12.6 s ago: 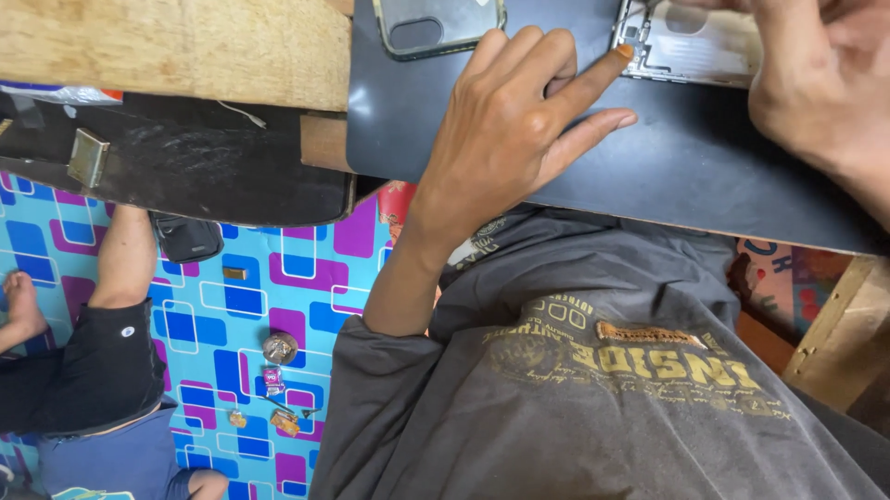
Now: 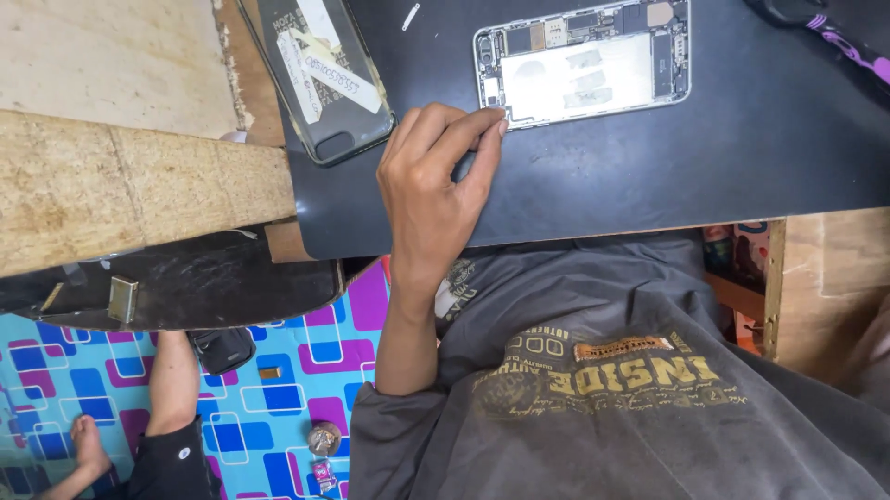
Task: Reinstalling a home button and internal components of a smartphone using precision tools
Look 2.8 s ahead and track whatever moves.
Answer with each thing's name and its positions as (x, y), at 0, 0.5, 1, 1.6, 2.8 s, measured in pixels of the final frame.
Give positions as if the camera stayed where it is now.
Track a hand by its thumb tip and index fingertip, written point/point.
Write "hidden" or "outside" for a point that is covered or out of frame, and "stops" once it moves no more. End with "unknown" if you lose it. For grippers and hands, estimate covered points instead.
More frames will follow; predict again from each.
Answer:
left hand: (499, 121)/(502, 120) (492, 123)/(495, 122) (482, 126)/(488, 122) (484, 128)/(489, 123) (474, 132)/(486, 122)

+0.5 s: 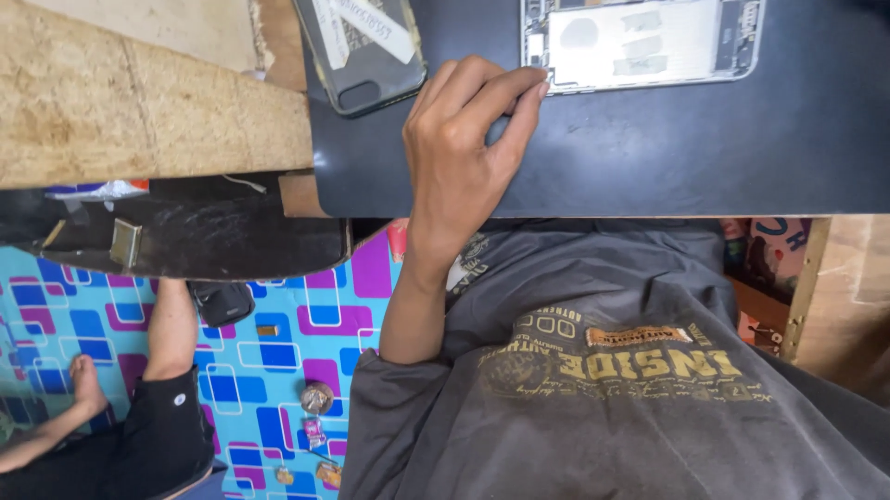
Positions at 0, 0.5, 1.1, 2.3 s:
left hand: (539, 81)/(542, 80) (528, 83)/(535, 79) (529, 85)/(536, 80) (517, 90)/(532, 79)

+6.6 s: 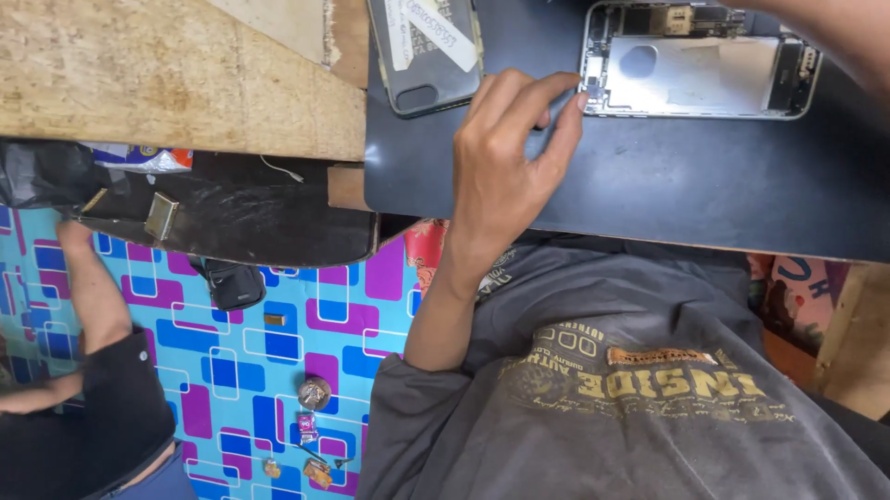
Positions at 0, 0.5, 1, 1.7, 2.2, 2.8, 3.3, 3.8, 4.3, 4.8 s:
small metal bracket: hidden hidden hidden hidden hidden hidden hidden (621, 42) (607, 79) hidden
left hand: (577, 96)/(581, 90) (574, 101)/(578, 91) (588, 91)/(577, 65) (577, 95)/(580, 103) (573, 100)/(580, 102) (585, 95)/(584, 77) (585, 95)/(586, 98) (579, 99)/(586, 99) (572, 94)/(586, 84) (576, 98)/(596, 91)

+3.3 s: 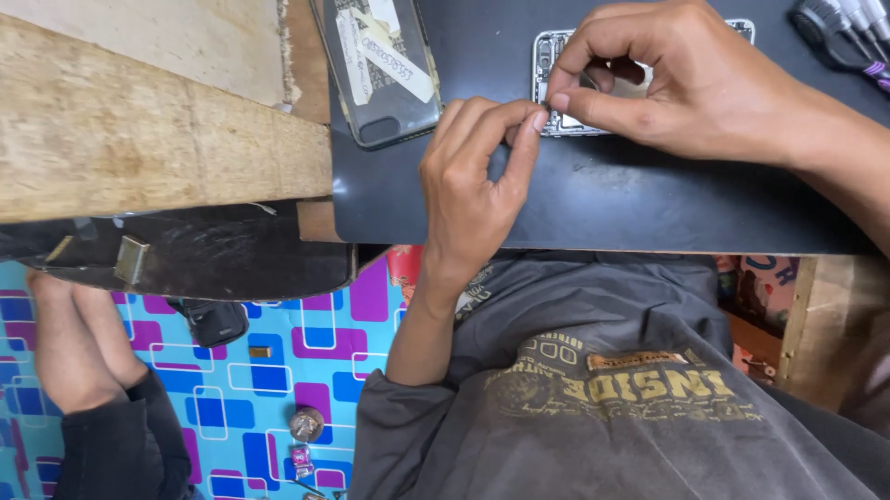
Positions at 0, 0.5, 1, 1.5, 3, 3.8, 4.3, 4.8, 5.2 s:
small metal bracket: hidden (570, 67) (561, 101) hidden hidden hidden hidden hidden hidden
left hand: (539, 120)/(540, 122) (534, 123)/(540, 122) (527, 118)/(539, 109) (532, 122)/(550, 114) (561, 134)/(557, 119) (555, 129)/(555, 118) (555, 129)/(556, 114) (555, 129)/(555, 115) (554, 129)/(562, 111)
right hand: (553, 104)/(556, 104) (580, 43)/(587, 64) (566, 69)/(574, 91) (560, 95)/(585, 118) (579, 143)/(573, 127) (577, 140)/(568, 128) (582, 143)/(565, 131) stops

